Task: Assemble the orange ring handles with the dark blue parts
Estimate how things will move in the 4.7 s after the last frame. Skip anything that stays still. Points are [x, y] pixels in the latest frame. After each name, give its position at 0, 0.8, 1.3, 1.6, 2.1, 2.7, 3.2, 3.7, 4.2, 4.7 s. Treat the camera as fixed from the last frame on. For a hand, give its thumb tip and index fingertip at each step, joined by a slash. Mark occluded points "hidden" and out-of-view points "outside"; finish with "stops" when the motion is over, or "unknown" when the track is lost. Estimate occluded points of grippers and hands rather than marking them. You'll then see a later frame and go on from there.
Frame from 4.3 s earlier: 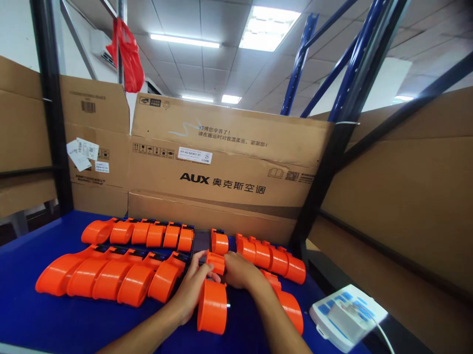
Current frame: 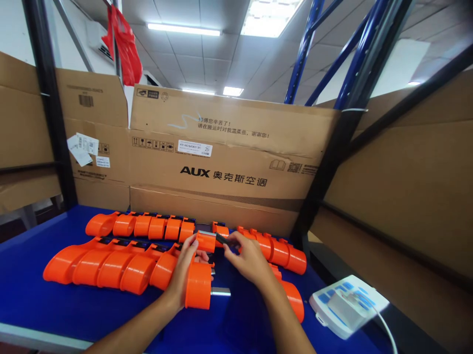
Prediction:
small black plastic insert: [222, 240] [212, 240] [210, 243] stops
right hand: [225, 246]/[225, 245] [219, 244]/[217, 239] [235, 236]/[234, 247] [226, 247]/[230, 259] [226, 267]/[225, 260] [225, 258]/[225, 255] [226, 238]/[228, 235] [227, 236]/[224, 232] [217, 244]/[220, 245] [218, 250]/[222, 257]

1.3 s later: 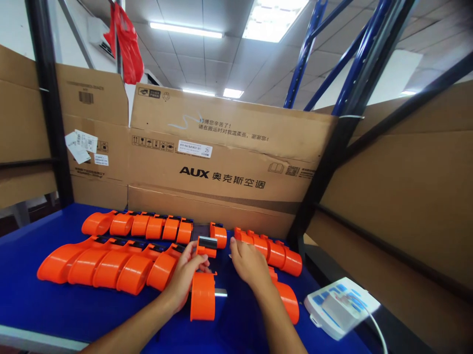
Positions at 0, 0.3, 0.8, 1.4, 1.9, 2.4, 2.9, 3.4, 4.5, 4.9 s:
orange ring handle: [203, 286] [203, 286] [204, 286] [204, 285] [205, 287] [205, 288] [205, 286] [205, 286] [205, 298] [206, 288]
dark blue side cover: hidden hidden hidden hidden [224, 244] [225, 239] [217, 243] [217, 248] [222, 251] [212, 247]
left hand: [207, 253]/[204, 246] [207, 253]/[204, 246] [207, 253]/[204, 247] [207, 251]/[204, 246] [208, 249]/[206, 248] [209, 250]/[206, 249] [207, 248]/[204, 246] [207, 248]/[206, 247] [213, 256]/[209, 238] [214, 251]/[215, 240]
right hand: [233, 237]/[232, 248] [224, 248]/[227, 259] [223, 267]/[222, 261] [223, 259]/[223, 256] [224, 239]/[226, 236] [226, 237]/[223, 233] [216, 245]/[218, 246] [216, 251]/[219, 258] [221, 247]/[212, 236] [213, 244]/[213, 240]

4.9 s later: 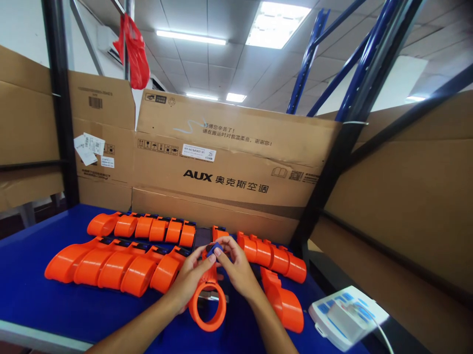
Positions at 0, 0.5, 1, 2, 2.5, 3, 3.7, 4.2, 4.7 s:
orange ring handle: [208, 292] [208, 289] [207, 288] [215, 299] [210, 303] [216, 286] [222, 267] [223, 267] [215, 264]
dark blue side cover: [215, 251] [212, 249] [210, 248] [212, 255] [215, 260] [211, 256] [206, 252] [207, 252] [198, 260]
left hand: [217, 255]/[217, 243] [210, 251]/[214, 249] [209, 250]/[212, 251] [211, 257]/[216, 249] [214, 260]/[220, 249] unknown
right hand: [216, 248]/[216, 243] [231, 252]/[225, 250] [240, 287]/[233, 279] [231, 248]/[229, 245] [228, 240]/[225, 241] [218, 248]/[221, 256] [229, 250]/[227, 243] [230, 252]/[227, 245] [220, 264]/[224, 241]

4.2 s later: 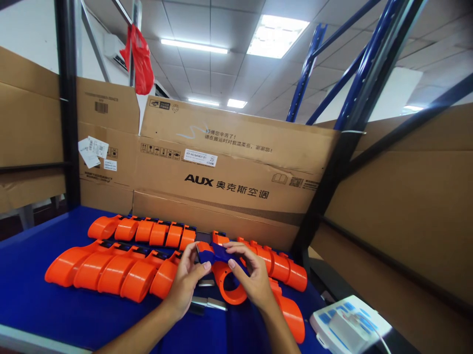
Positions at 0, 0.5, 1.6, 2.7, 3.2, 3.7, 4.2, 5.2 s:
orange ring handle: [223, 273] [215, 271] [207, 261] [202, 269] [221, 241] [242, 236] [240, 238] [237, 249]
orange ring handle: [246, 246] [246, 246] [246, 246] [246, 246] [246, 251] [248, 256] [258, 236] [256, 231]
dark blue side cover: [208, 258] [199, 266] hidden hidden hidden hidden hidden hidden
left hand: [209, 261]/[205, 246] [206, 262]/[199, 236] [207, 256]/[197, 240] [198, 285]/[211, 259] [218, 253]/[233, 223] [242, 249]/[250, 225] [238, 252]/[248, 227] [229, 230]/[229, 218]
right hand: [230, 258]/[228, 251] [220, 270]/[224, 247] [216, 277]/[223, 252] [241, 252]/[226, 267] [250, 252]/[251, 234] [250, 263]/[246, 250] [259, 248]/[257, 226] [254, 248]/[255, 219]

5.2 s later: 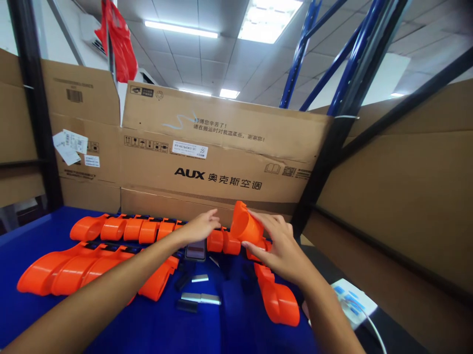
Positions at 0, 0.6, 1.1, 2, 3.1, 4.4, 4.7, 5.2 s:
orange ring handle: [246, 225] [201, 253] [195, 274] [196, 286] [196, 280] hidden [206, 287] [188, 276]
small metal blade: [200, 278] hidden hidden hidden [220, 236] [217, 239] [208, 239] [196, 230]
left hand: [221, 224]/[222, 211] [197, 231]/[202, 229] [194, 244]/[201, 248] [200, 245]/[207, 250] [196, 240]/[202, 246] unknown
right hand: [247, 241]/[247, 211] [224, 241]/[213, 233] [207, 277]/[205, 274] [208, 265]/[206, 260] [227, 235]/[225, 234] [220, 240]/[214, 238] [211, 249]/[208, 250] [211, 260]/[206, 259]

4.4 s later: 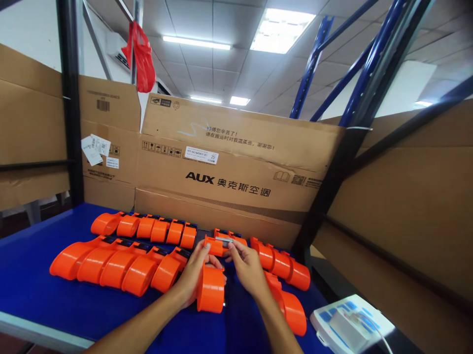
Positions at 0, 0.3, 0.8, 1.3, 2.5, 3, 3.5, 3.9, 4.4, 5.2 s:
orange ring handle: hidden [214, 286] [197, 275] [199, 279] [211, 292] [205, 289] [205, 283] [195, 276] [203, 286] [211, 288]
small metal blade: [225, 242] [217, 241] [206, 231] [208, 233] [221, 242] [211, 241] [206, 237] [201, 234] [208, 237] [210, 242]
small black plastic insert: hidden hidden hidden hidden [222, 249] [210, 245] [206, 241] [201, 238] [208, 242] [210, 246]
right hand: [228, 243]/[222, 241] [220, 251]/[216, 252] [218, 262]/[213, 260] [202, 317]/[191, 272] [230, 253]/[229, 249] [233, 246]/[228, 240] [234, 265]/[227, 263] [227, 269]/[217, 269] [222, 277]/[218, 270] [225, 247]/[221, 242]

